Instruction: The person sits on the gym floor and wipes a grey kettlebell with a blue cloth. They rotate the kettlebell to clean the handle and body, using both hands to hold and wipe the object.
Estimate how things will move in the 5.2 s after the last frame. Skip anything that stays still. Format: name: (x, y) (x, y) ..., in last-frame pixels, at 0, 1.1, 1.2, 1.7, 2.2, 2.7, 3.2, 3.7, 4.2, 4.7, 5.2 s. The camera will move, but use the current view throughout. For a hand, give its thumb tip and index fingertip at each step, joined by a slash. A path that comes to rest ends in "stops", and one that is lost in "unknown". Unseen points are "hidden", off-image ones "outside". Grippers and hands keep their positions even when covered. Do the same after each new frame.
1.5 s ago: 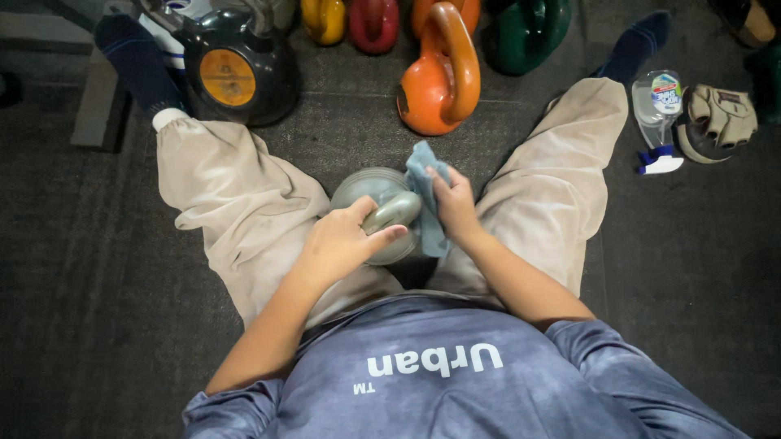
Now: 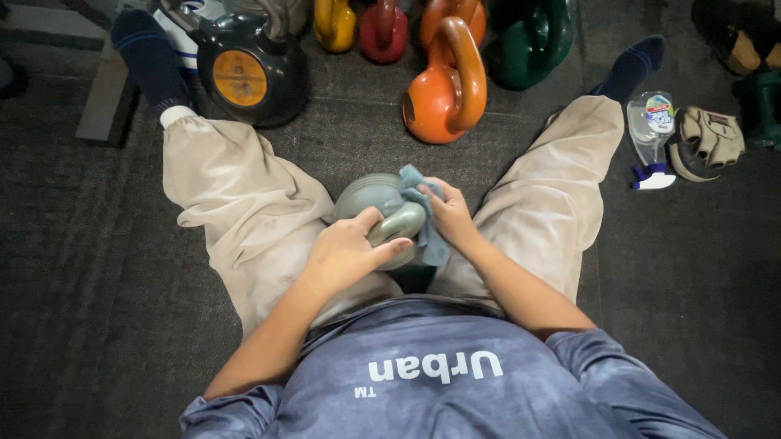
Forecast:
blue cloth: (426, 210) (393, 210) (403, 201) (458, 162) (412, 198) (422, 184) (418, 202) (394, 219) (426, 211) (396, 220) (418, 198)
left hand: (406, 243)/(381, 233) (402, 249)/(376, 233) (409, 247)/(384, 230) (408, 247)/(380, 232) (415, 263)/(384, 239) (413, 257)/(381, 240) (412, 260)/(384, 240) (407, 250)/(381, 237) (410, 258)/(384, 238) stops
right hand: (417, 185)/(412, 182) (391, 219)/(382, 201) (406, 199)/(401, 196) (473, 160)/(469, 162) (415, 199)/(408, 194) (409, 232)/(409, 190) (430, 195)/(422, 213) (384, 235)/(383, 207) (422, 190)/(414, 201) (389, 231)/(395, 212) (416, 196)/(422, 192)

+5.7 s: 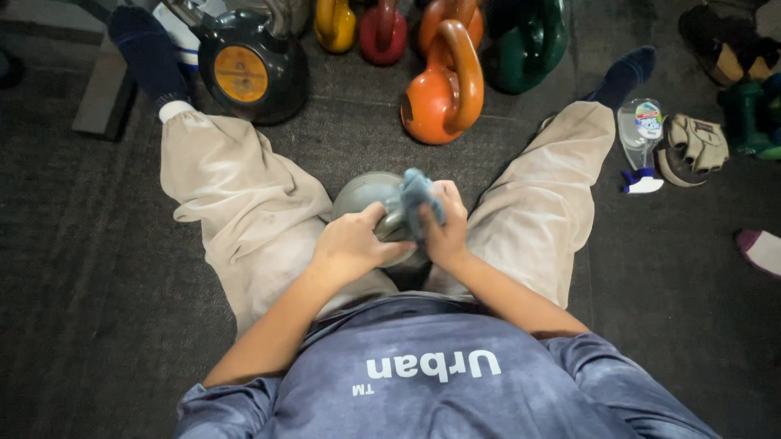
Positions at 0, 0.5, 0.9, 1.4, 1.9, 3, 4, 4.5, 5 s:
blue cloth: (419, 201) (399, 212) (428, 206) (399, 219) (426, 212) (429, 209) (427, 203) (398, 217) (419, 197)
right hand: (423, 206)/(420, 199) (394, 223)/(400, 207) (438, 204)/(427, 198) (393, 235)/(397, 215) (437, 192)/(424, 206) (421, 190)/(428, 205) (427, 183)/(422, 192) (388, 241)/(394, 223) (418, 197)/(425, 203)

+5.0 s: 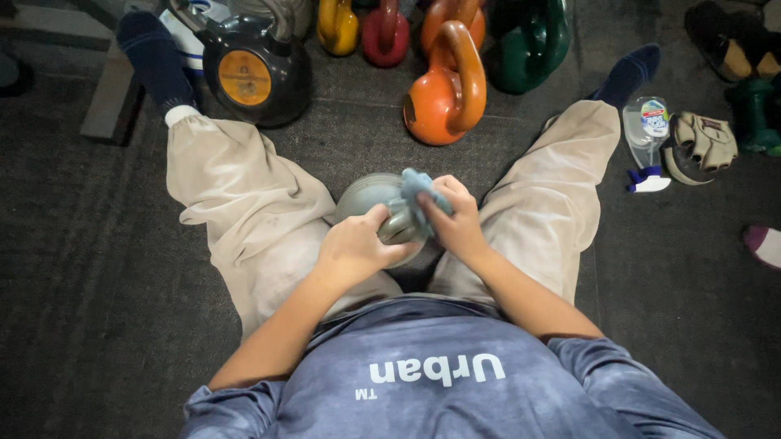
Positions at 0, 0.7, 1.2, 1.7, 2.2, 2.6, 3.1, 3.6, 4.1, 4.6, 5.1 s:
blue cloth: (420, 199) (401, 210) (439, 200) (405, 226) (402, 213) (397, 240) (395, 221) (376, 230) (383, 226) (410, 201) (427, 199)
left hand: (415, 248)/(387, 233) (410, 247)/(386, 229) (420, 246)/(390, 227) (410, 247)/(385, 235) (399, 246)/(384, 241) (394, 243)/(384, 229) (398, 241)/(383, 237) (406, 259)/(385, 237) (409, 250)/(379, 246) stops
right hand: (418, 198)/(426, 204) (394, 216)/(396, 201) (441, 173)/(439, 178) (401, 238)/(402, 230) (399, 244)/(384, 218) (387, 262)/(395, 248) (384, 238)/(383, 214) (369, 287)/(355, 259) (384, 251)/(370, 225) (417, 210)/(408, 191) (424, 191)/(424, 198)

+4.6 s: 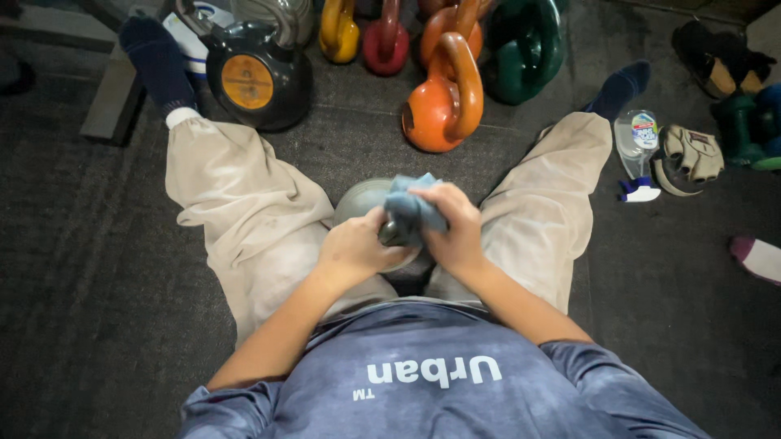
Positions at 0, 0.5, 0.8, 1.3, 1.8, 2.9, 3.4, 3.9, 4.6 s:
blue cloth: (412, 204) (427, 204) (435, 197) (428, 206) (397, 220) (400, 218) (459, 180) (414, 207) (415, 206)
right hand: (419, 212)/(411, 193) (424, 195)/(425, 203) (431, 187)/(437, 195) (422, 191)/(424, 193) (384, 239)/(387, 205) (393, 226)/(397, 209) (467, 161)/(466, 169) (407, 206)/(411, 204) (399, 225)/(405, 198)

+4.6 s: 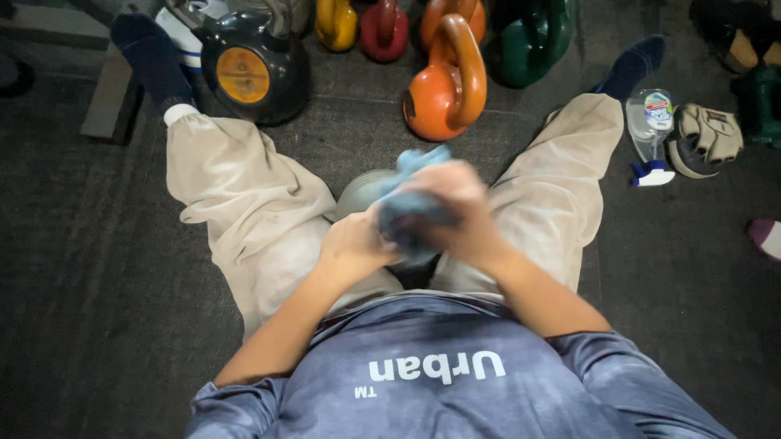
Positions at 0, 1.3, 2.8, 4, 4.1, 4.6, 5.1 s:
blue cloth: (411, 201) (402, 213) (459, 173) (392, 221) (397, 211) (477, 164) (412, 211)
right hand: (396, 222)/(401, 193) (393, 218)/(398, 204) (474, 154)/(469, 166) (385, 230)/(389, 207) (395, 218)/(395, 201) (476, 158)/(481, 147) (407, 213)/(408, 202)

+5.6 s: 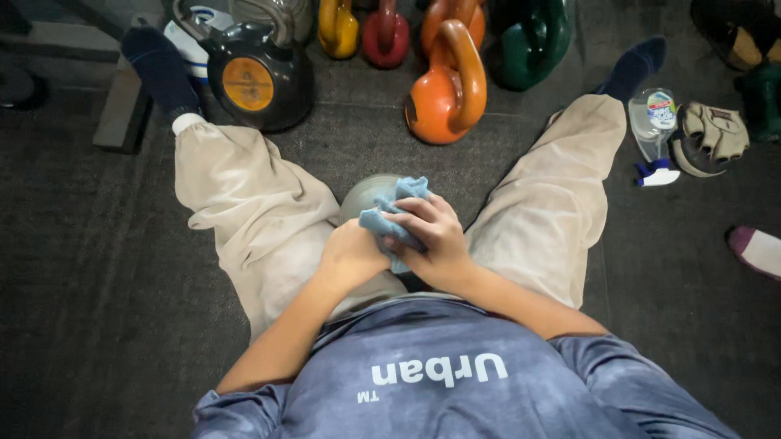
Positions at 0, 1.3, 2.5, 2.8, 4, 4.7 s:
blue cloth: (392, 219) (402, 219) (413, 203) (425, 197) (418, 200) (401, 212)
left hand: (405, 239)/(387, 236) (409, 250)/(382, 235) (419, 249)/(391, 230) (416, 253)/(391, 236) stops
right hand: (382, 238)/(382, 218) (396, 227)/(405, 218) (410, 197)/(417, 199) (421, 186)/(427, 198) (407, 203)/(418, 202) (384, 226)/(404, 220)

